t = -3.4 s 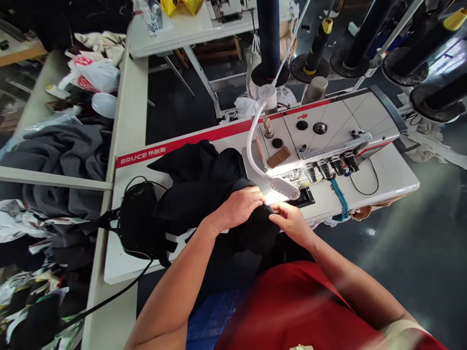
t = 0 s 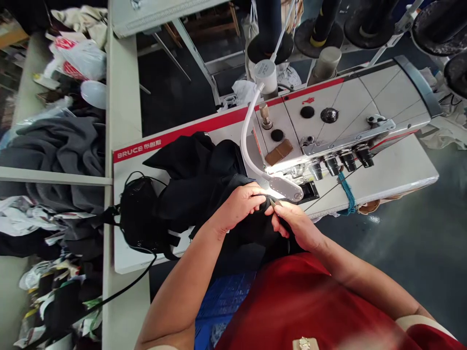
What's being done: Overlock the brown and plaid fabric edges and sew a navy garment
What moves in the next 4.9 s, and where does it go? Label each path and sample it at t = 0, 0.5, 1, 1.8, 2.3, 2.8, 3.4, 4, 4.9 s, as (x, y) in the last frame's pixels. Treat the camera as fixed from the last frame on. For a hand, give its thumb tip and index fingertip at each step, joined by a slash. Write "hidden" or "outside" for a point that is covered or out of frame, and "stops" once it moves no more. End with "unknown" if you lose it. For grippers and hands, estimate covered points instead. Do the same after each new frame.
dark-handled thread snips: (280, 214) (280, 217) (278, 217) (288, 207) (290, 208) (286, 214) (293, 218) (280, 219) (284, 218)
left hand: (266, 198)/(267, 207) (267, 201)/(271, 207) (266, 202)/(271, 206) (260, 206)/(263, 210) (271, 211)/(277, 211) (265, 204)/(270, 207) (266, 201)/(272, 205) stops
right hand: (276, 207)/(268, 214) (275, 208)/(267, 215) (278, 206)/(268, 214) (274, 214)/(275, 212) (272, 216)/(279, 212) (282, 212)/(277, 215) (290, 203)/(284, 205) (279, 206)/(270, 214) (283, 204)/(273, 212)

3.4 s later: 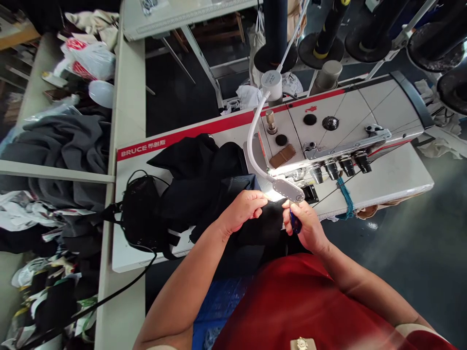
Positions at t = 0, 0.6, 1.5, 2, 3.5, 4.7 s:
dark-handled thread snips: (294, 219) (281, 220) (285, 219) (291, 218) (304, 217) (323, 205)
left hand: (268, 202)/(274, 206) (269, 201)/(275, 205) (271, 201)/(276, 206) (274, 204)/(279, 208) (274, 210)/(277, 216) (265, 203)/(269, 207)
right hand: (291, 204)/(285, 207) (281, 208)/(271, 215) (284, 206)/(274, 213) (292, 207)/(279, 211) (297, 209)/(297, 216) (308, 203)/(314, 211)

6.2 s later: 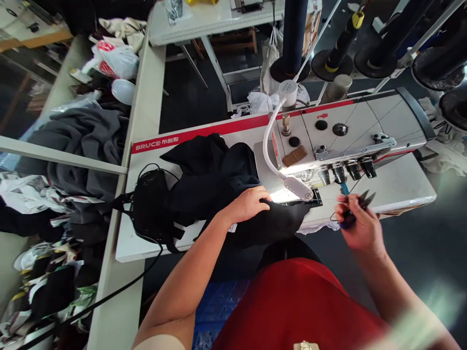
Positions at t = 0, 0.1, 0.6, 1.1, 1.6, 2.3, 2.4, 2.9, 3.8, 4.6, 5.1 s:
navy garment: (219, 193) (219, 193) (221, 191) (219, 193) (218, 193) (218, 193) (219, 192) (222, 193) (218, 191) outside (223, 183)
dark-handled thread snips: (355, 211) (376, 208) (312, 213) (289, 214) (285, 214) (291, 216) (296, 212) (296, 212) (391, 168) stops
left hand: (268, 205)/(270, 206) (268, 205)/(270, 206) (272, 207)/(274, 208) (266, 209)/(273, 211) (266, 211)/(272, 214) (268, 213)/(273, 217) (268, 213)/(273, 217) (268, 213)/(274, 216) (271, 215)/(276, 216) unknown
right hand: (351, 199)/(350, 202) (372, 196)/(371, 199) (313, 216)/(312, 212) (286, 215)/(289, 218) (286, 216)/(286, 221) (292, 218)/(293, 222) (299, 213)/(300, 218) (299, 213)/(298, 217) (287, 227)/(279, 217) unknown

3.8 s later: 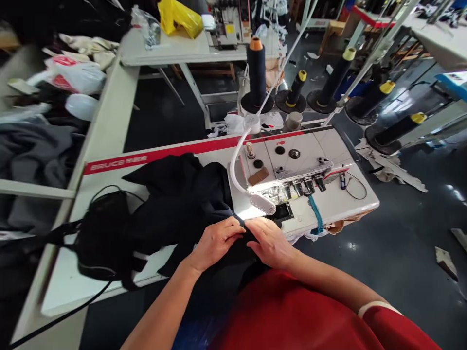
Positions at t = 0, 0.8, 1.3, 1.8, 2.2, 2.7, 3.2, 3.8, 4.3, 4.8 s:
navy garment: (186, 214) outside (192, 205) (203, 207) (201, 211) (195, 217) (197, 224) (193, 214) (195, 211) (195, 209)
right hand: (255, 244)/(247, 234) outside (235, 237)/(236, 244) (261, 219)/(264, 228) (259, 219)/(258, 219) (261, 217)/(260, 220) stops

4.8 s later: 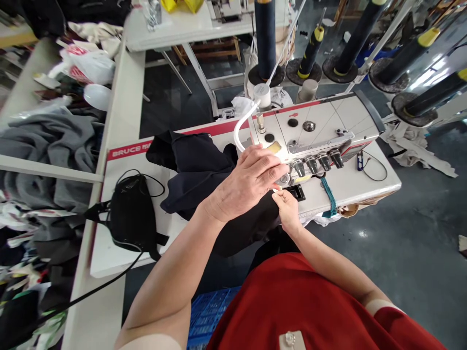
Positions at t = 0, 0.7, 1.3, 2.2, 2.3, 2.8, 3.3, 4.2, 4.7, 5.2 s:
navy garment: (208, 185) (204, 188) (205, 189) (206, 190) (204, 189) (184, 180) (214, 202) (217, 204) (182, 211) outside
left hand: (279, 181)/(291, 171) (285, 201)/(284, 182) (286, 204)/(286, 182) (250, 186)/(252, 190) (247, 190)/(249, 195) (205, 127)/(203, 129) (261, 178)/(258, 168) (255, 180)/(258, 182) (140, 197)/(142, 197) unknown
right hand: (275, 195)/(274, 199) (275, 195)/(274, 197) (275, 195)/(273, 196) (265, 202)/(265, 204) (262, 205)/(262, 207) (194, 173)/(208, 183) (269, 205)/(271, 209) (266, 208)/(262, 210) (226, 224)/(234, 231) unknown

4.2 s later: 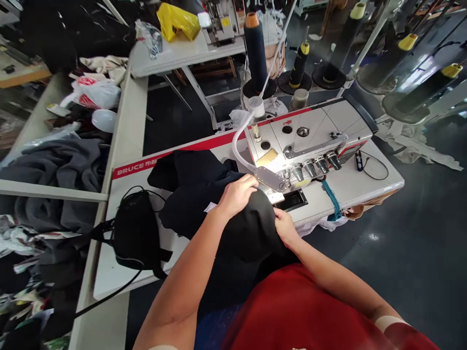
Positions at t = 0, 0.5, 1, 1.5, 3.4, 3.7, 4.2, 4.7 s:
navy garment: (219, 214) (183, 223) outside (39, 233) outside (144, 219) (195, 226) (201, 221)
left hand: (255, 187)/(258, 189) (141, 213)/(143, 212) unknown
right hand: (268, 215)/(265, 217) (227, 234)/(235, 241) unknown

